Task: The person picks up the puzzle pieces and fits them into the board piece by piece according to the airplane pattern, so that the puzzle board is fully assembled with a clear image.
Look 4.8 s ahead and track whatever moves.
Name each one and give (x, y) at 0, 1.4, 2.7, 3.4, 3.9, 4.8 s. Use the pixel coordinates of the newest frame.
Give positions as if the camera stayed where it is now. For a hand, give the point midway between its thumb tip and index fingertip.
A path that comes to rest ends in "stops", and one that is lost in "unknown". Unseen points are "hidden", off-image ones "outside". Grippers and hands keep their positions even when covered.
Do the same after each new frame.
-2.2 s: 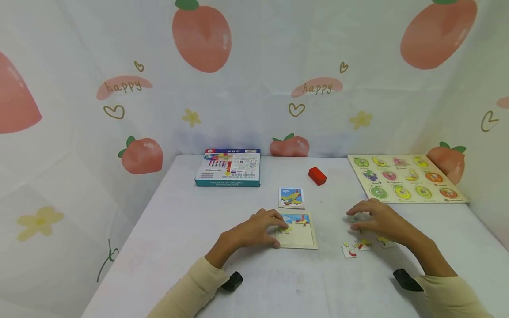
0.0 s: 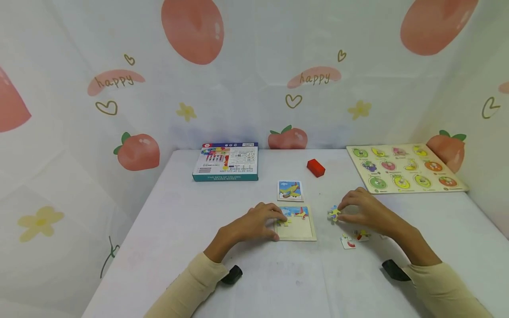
yellow and blue puzzle piece: (334, 214) (295, 221) stops
right hand: (337, 218) (296, 224) (292, 225) (293, 223) (312, 219) (368, 214)

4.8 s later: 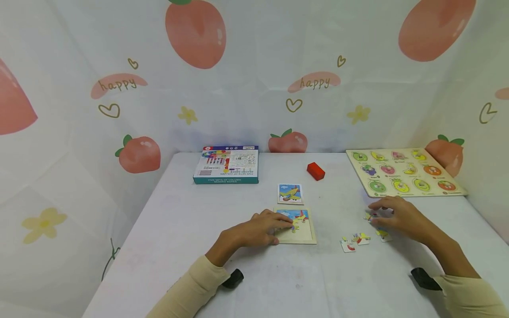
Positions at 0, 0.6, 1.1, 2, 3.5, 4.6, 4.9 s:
blue sky puzzle piece: (371, 217) (372, 218) (371, 218) (357, 217) (303, 223) stops
right hand: (368, 217) (374, 221) (375, 223) (361, 220) (306, 230) stops

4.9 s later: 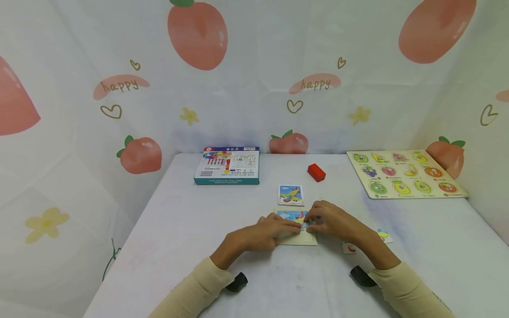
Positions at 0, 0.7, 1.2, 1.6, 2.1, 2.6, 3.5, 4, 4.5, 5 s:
white and red puzzle piece: (349, 248) (349, 248) (349, 248) (349, 246) (349, 246) (341, 242) (306, 231) (290, 233) (284, 234) (283, 235)
right hand: (304, 229) (317, 232) (341, 243) (350, 253) (351, 253) (343, 248) (308, 236) (292, 236) (286, 238) (285, 239)

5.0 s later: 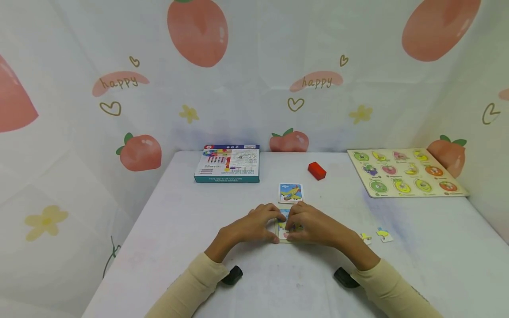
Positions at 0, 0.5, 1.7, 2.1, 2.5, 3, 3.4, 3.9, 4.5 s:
yellow, red and white puzzle piece: (366, 238) (366, 238) (366, 238) (366, 238) (363, 239) (362, 240) (361, 239) (347, 233) (319, 233)
right hand: (285, 237) (285, 238) (342, 230) (361, 240) (364, 245) (364, 246) (364, 246) (351, 238) (323, 238)

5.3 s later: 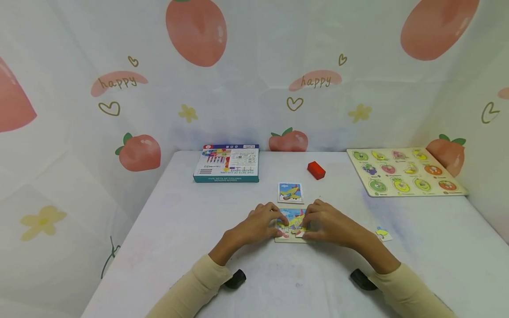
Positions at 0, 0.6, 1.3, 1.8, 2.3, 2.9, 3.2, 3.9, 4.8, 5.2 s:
right hand: (301, 236) (296, 238) (296, 238) (294, 239) (295, 236) (312, 227) (339, 226) (383, 233) (385, 239) (383, 238)

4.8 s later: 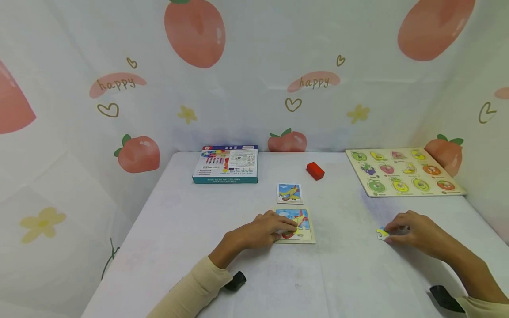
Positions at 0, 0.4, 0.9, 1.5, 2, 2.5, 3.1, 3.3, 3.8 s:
yellow wingtip puzzle piece: (383, 233) (380, 232) (351, 229) (317, 230) (307, 233) stops
right hand: (384, 239) (382, 238) (352, 235) (319, 236) (307, 238) (304, 240) stops

